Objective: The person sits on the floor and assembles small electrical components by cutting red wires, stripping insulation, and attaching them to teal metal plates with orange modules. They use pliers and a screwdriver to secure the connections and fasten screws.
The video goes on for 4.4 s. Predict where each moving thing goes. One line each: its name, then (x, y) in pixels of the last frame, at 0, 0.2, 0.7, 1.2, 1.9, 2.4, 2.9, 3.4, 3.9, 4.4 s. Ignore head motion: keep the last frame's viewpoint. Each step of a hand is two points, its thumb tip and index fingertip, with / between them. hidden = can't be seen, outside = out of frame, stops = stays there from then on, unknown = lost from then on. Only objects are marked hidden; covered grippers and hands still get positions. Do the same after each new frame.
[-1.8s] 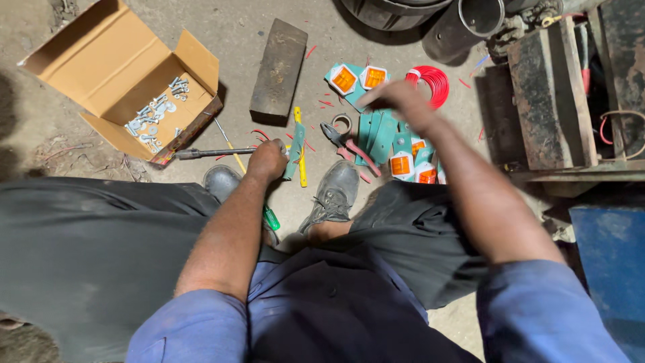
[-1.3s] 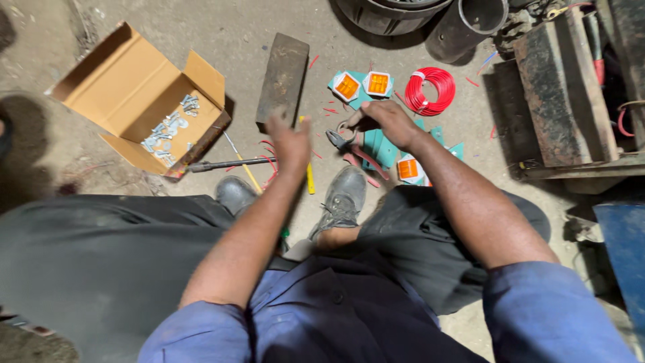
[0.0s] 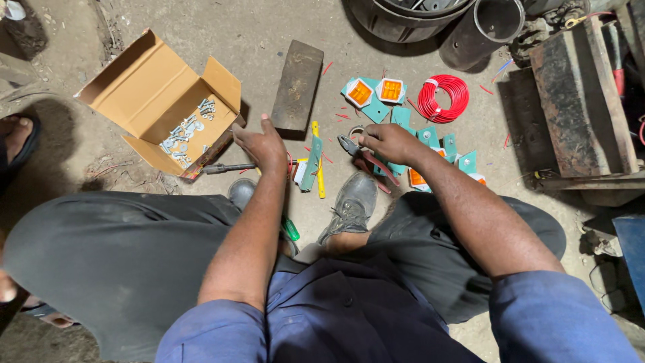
teal metal plate with lamp module: (311, 164) (311, 164) (311, 164) (311, 164) (314, 158) (310, 160) (313, 159) (312, 163) (314, 163) (308, 146)
short red wire piece: hidden hidden hidden hidden hidden hidden (289, 177) (291, 177) (290, 191) (279, 178)
left hand: (265, 114)/(231, 122) (260, 110)/(232, 117) (136, 29)/(172, 29) outside/(261, 13) (312, 164)/(303, 152) (310, 162)/(307, 153) (283, 152)/(282, 151) (287, 163)/(277, 171) (284, 168)/(284, 178) (263, 153)/(258, 154)
right hand: (360, 140)/(370, 145) (363, 143)/(368, 145) (363, 148)/(364, 146) (365, 152)/(367, 150) (367, 157)/(374, 154) (324, 156)/(327, 158) (324, 160)/(328, 154) (316, 168)/(318, 159) (316, 164)/(323, 162) (321, 149)/(323, 151)

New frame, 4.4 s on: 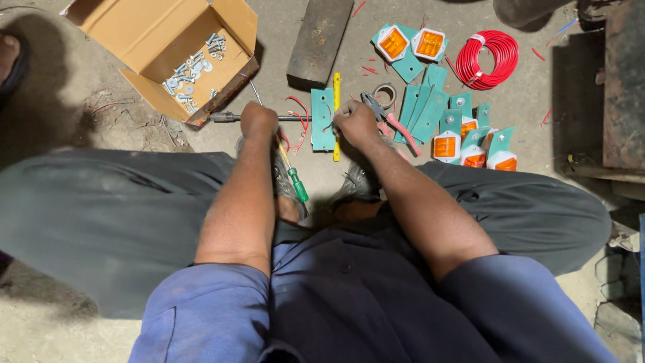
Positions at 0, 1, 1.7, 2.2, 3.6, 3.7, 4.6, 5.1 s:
teal metal plate with lamp module: (322, 120) (322, 120) (313, 110) (318, 108) (326, 105) stops
short red wire piece: (284, 140) (304, 154) (323, 141) (337, 137) (352, 127) (353, 125) hidden hidden
left hand: (269, 111)/(263, 111) (324, 128)/(328, 128) (333, 127)/(334, 128) (349, 123)/(354, 119) (351, 119)/(353, 123) stops
right hand: (333, 115)/(335, 117) (334, 134)/(329, 136) (334, 127)/(330, 127) (353, 120)/(348, 119) (347, 116)/(343, 122) (353, 119)/(351, 124) (358, 124)/(357, 129) (353, 131)/(358, 123)

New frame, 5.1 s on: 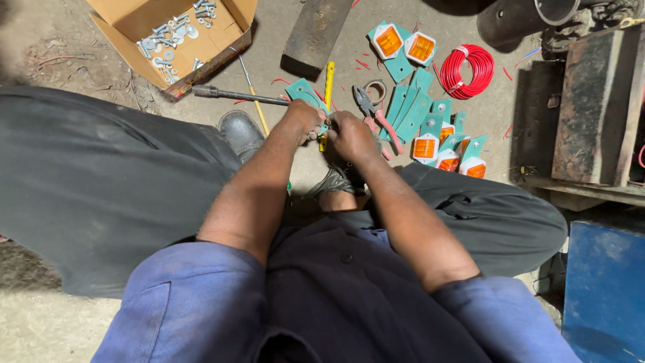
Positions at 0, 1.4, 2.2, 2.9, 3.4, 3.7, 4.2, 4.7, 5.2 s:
teal metal plate with lamp module: (307, 99) (305, 99) (303, 100) (301, 100) (301, 100) (298, 97) (307, 113) stops
short red wire piece: hidden hidden hidden hidden (293, 134) (294, 138) (303, 150) hidden hidden
left hand: (326, 118)/(329, 120) (321, 116)/(322, 121) (310, 117)/(312, 119) (312, 115)/(312, 118) (307, 125)/(312, 115) (309, 128)/(314, 116) (293, 119)/(286, 124) (286, 98)/(287, 87) (356, 119)/(339, 92)
right hand: (325, 127)/(330, 119) (320, 123)/(327, 126) (316, 124)/(322, 121) (312, 118)/(318, 120) (311, 115)/(309, 117) (310, 111)/(303, 121) (311, 121)/(306, 125) (301, 121)/(307, 127) (287, 143)/(293, 145)

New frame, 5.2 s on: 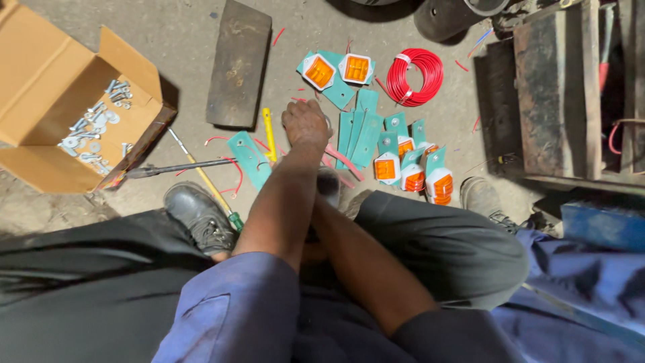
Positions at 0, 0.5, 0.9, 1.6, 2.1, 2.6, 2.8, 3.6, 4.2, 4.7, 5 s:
teal metal plate with lamp module: (250, 159) (250, 159) (250, 159) (251, 165) (267, 182) (271, 134) (271, 136) (258, 139) stops
roll of black electrical tape: (324, 123) (283, 102) (255, 187) (251, 185) (258, 166) (239, 142) (239, 144) (264, 174) (266, 172) (275, 172) (277, 173)
short red wire piece: hidden hidden (303, 184) (317, 189) (304, 185) (301, 133) (311, 171) (295, 178) (298, 142) (292, 157) (294, 158)
left hand: (330, 130)/(307, 108) (297, 104)/(267, 79) (271, 169)/(269, 165) (273, 163)/(267, 144) (271, 153)/(265, 126) (268, 118)/(241, 108) (268, 127)/(252, 119) (283, 159)/(285, 152) (278, 156)/(275, 152) (288, 155)/(290, 148) (286, 156)/(288, 151)
right hand: (264, 175)/(271, 174) (268, 151)/(273, 160) (288, 153)/(285, 151) (291, 157)/(287, 156) (288, 157)/(285, 158) (300, 123)/(303, 125) (297, 136)/(295, 139) (282, 146)/(282, 148) (292, 137)/(293, 139) (292, 146)/(290, 145) (294, 145)/(293, 149)

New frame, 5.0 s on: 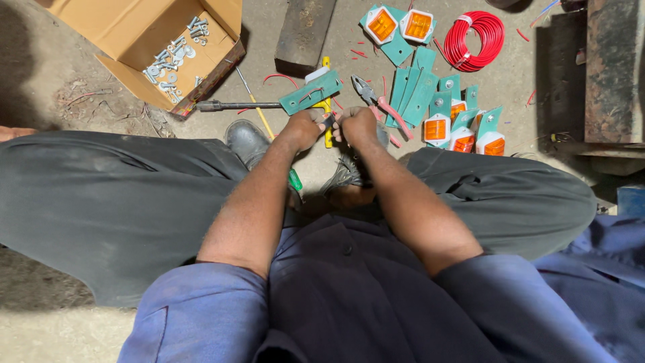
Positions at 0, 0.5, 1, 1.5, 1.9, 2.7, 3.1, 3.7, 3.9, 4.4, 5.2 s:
roll of black electrical tape: (328, 120) (326, 107) (330, 107) (323, 114) (334, 104) (320, 119) (331, 103) (325, 117) (322, 113) (334, 105) (329, 116)
left hand: (325, 126)/(326, 122) (331, 107)/(331, 121) (328, 108)/(328, 123) (325, 111)/(321, 125) (339, 101)/(333, 111) (324, 108)/(327, 119) (334, 99)/(335, 106) (330, 114)/(321, 118) (328, 106)/(328, 118) (337, 93)/(333, 101) (336, 104)/(335, 114)
right hand: (335, 114)/(333, 118) (323, 115)/(325, 126) (323, 117)/(321, 125) (334, 113)/(333, 117) (324, 119)/(327, 124) (333, 114)/(337, 119) (323, 120)/(327, 122) (330, 112)/(332, 121) (334, 110)/(337, 113) (319, 114)/(320, 119) (334, 116)/(336, 121)

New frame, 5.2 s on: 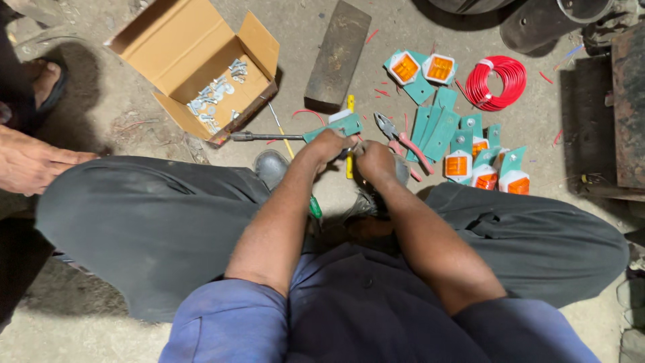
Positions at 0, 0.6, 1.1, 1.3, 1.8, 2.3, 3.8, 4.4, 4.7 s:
roll of black electrical tape: (350, 148) (353, 150) (353, 142) (347, 152) (334, 157) (329, 163) (323, 158) hidden hidden
short red wire piece: hidden (358, 181) (355, 182) (350, 179) (353, 179) (338, 185) (340, 179) stops
left hand: (358, 137)/(356, 146) (355, 135)/(344, 149) (353, 129)/(351, 143) (349, 130)/(350, 143) (339, 137)/(344, 147) (339, 163)/(318, 156) (332, 163)/(321, 156) (331, 156)/(313, 157) (332, 156)/(313, 156)
right hand: (354, 148)/(357, 153) (343, 147)/(347, 155) (334, 150)/(336, 153) (332, 152)/(331, 159) (334, 144)/(340, 149) (330, 152)/(345, 153) (330, 145)/(330, 148) (327, 137)/(327, 141) (328, 137)/(328, 139)

